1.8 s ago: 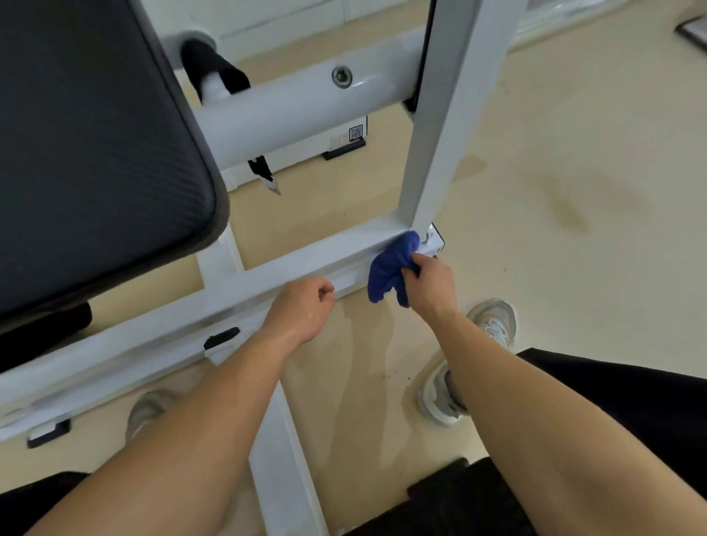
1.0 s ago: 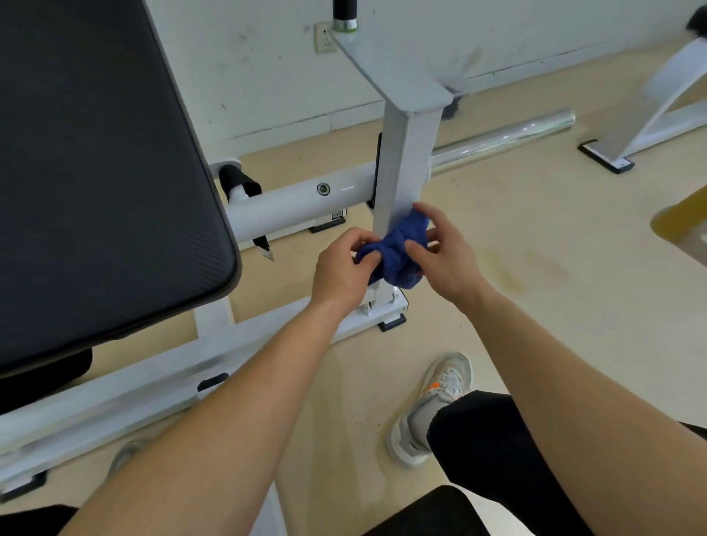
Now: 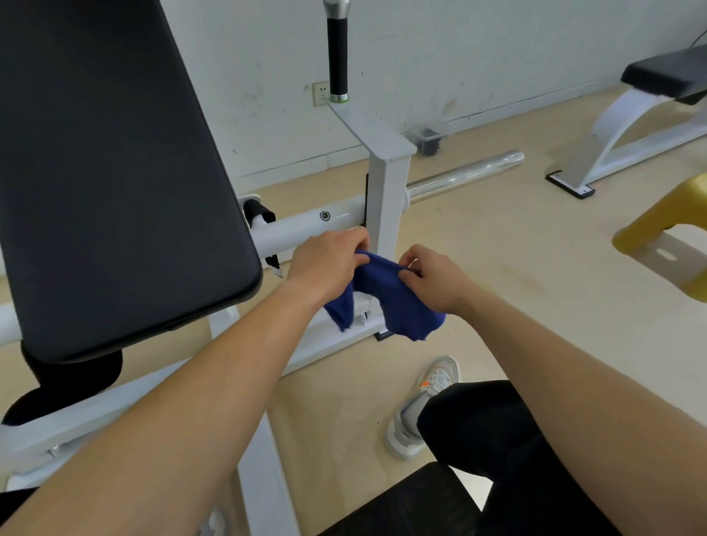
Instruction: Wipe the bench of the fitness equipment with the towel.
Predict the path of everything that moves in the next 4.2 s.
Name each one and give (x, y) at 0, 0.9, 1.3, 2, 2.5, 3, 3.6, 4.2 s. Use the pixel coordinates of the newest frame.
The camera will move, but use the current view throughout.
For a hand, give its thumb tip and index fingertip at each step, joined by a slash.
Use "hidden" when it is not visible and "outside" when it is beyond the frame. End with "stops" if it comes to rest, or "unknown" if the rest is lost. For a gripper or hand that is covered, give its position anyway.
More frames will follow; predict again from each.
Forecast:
blue towel: (387, 290) (386, 216) (381, 192) (389, 202) (393, 222) (398, 242) (398, 224) (398, 263)
left hand: (364, 248)/(359, 251) (351, 185)/(339, 190) (378, 198)/(362, 170) (396, 206)/(354, 172) (390, 222)/(369, 209) (396, 244)/(375, 228) (387, 222)/(375, 218) (395, 269)/(371, 233)
right hand: (405, 271)/(401, 271) (416, 173)/(432, 173) (400, 201)/(387, 203) (422, 189)/(426, 221) (417, 220)/(417, 248) (422, 245)/(419, 265) (417, 219)/(410, 236) (423, 264)/(421, 282)

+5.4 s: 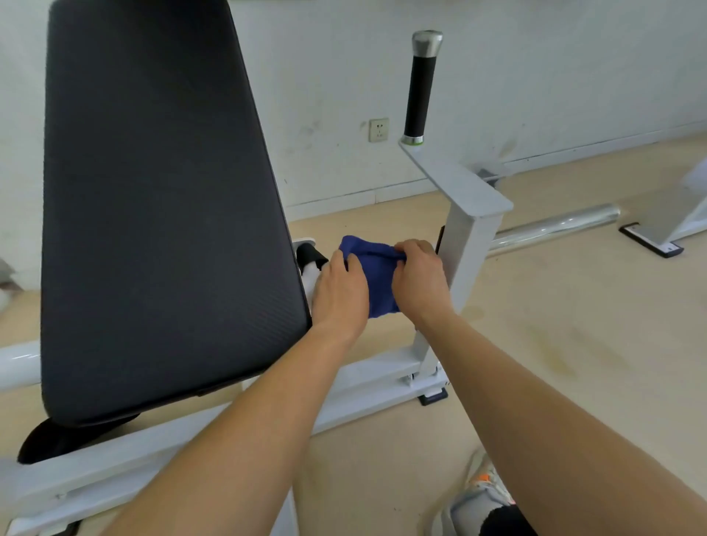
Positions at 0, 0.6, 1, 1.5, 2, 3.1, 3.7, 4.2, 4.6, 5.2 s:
blue towel: (374, 274) (394, 273) (391, 265) (393, 260) (358, 265) (392, 272) (404, 269) (367, 252) (382, 263) (379, 269)
left hand: (352, 286)/(349, 256) (372, 247)/(375, 244) (367, 253)/(371, 238) (371, 269)/(363, 235) (346, 263)/(350, 241) (347, 258)/(357, 264) (376, 247)/(381, 263) (338, 222)/(335, 230) (359, 240)/(353, 248) (350, 234)/(339, 242)
right hand: (408, 264)/(397, 246) (400, 231)/(396, 243) (401, 242)/(387, 234) (388, 253)/(379, 240) (378, 268)/(371, 254) (438, 210)/(413, 210) (401, 237)/(402, 254) (363, 217)/(363, 232) (374, 237)/(378, 252) (371, 229)/(372, 246)

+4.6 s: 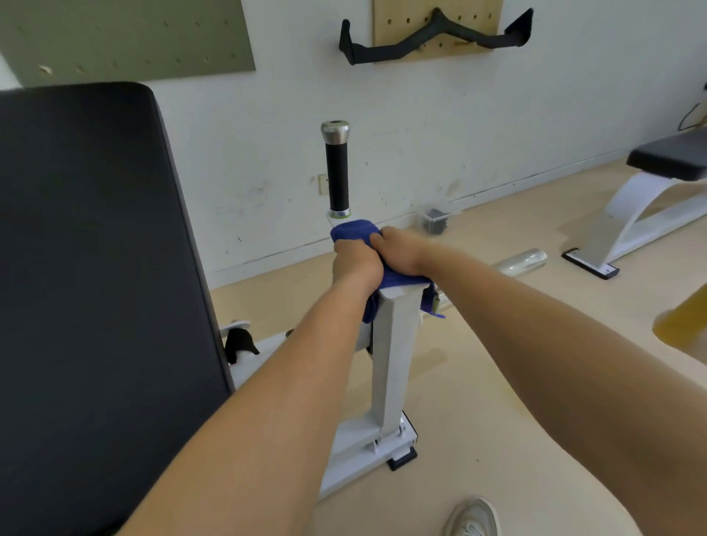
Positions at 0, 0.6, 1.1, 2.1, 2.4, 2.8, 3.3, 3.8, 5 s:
blue towel: (382, 263) (379, 269) (355, 229) (377, 320) (378, 334) (399, 309) (411, 326) (411, 322) (398, 303)
left hand: (359, 240)/(353, 248) (350, 234)/(339, 242) (330, 205)/(337, 214) (373, 291)/(381, 287) (372, 305)/(386, 307) (345, 246)/(354, 248) (345, 274)/(353, 277) (360, 285)/(369, 294) (397, 298)/(393, 294)
right hand: (374, 237)/(378, 252) (371, 229)/(372, 246) (353, 199)/(355, 214) (389, 302)/(366, 289) (379, 314)/(365, 290) (403, 280)/(393, 281) (417, 301)/(408, 300) (418, 298)/(410, 298) (409, 286)/(393, 281)

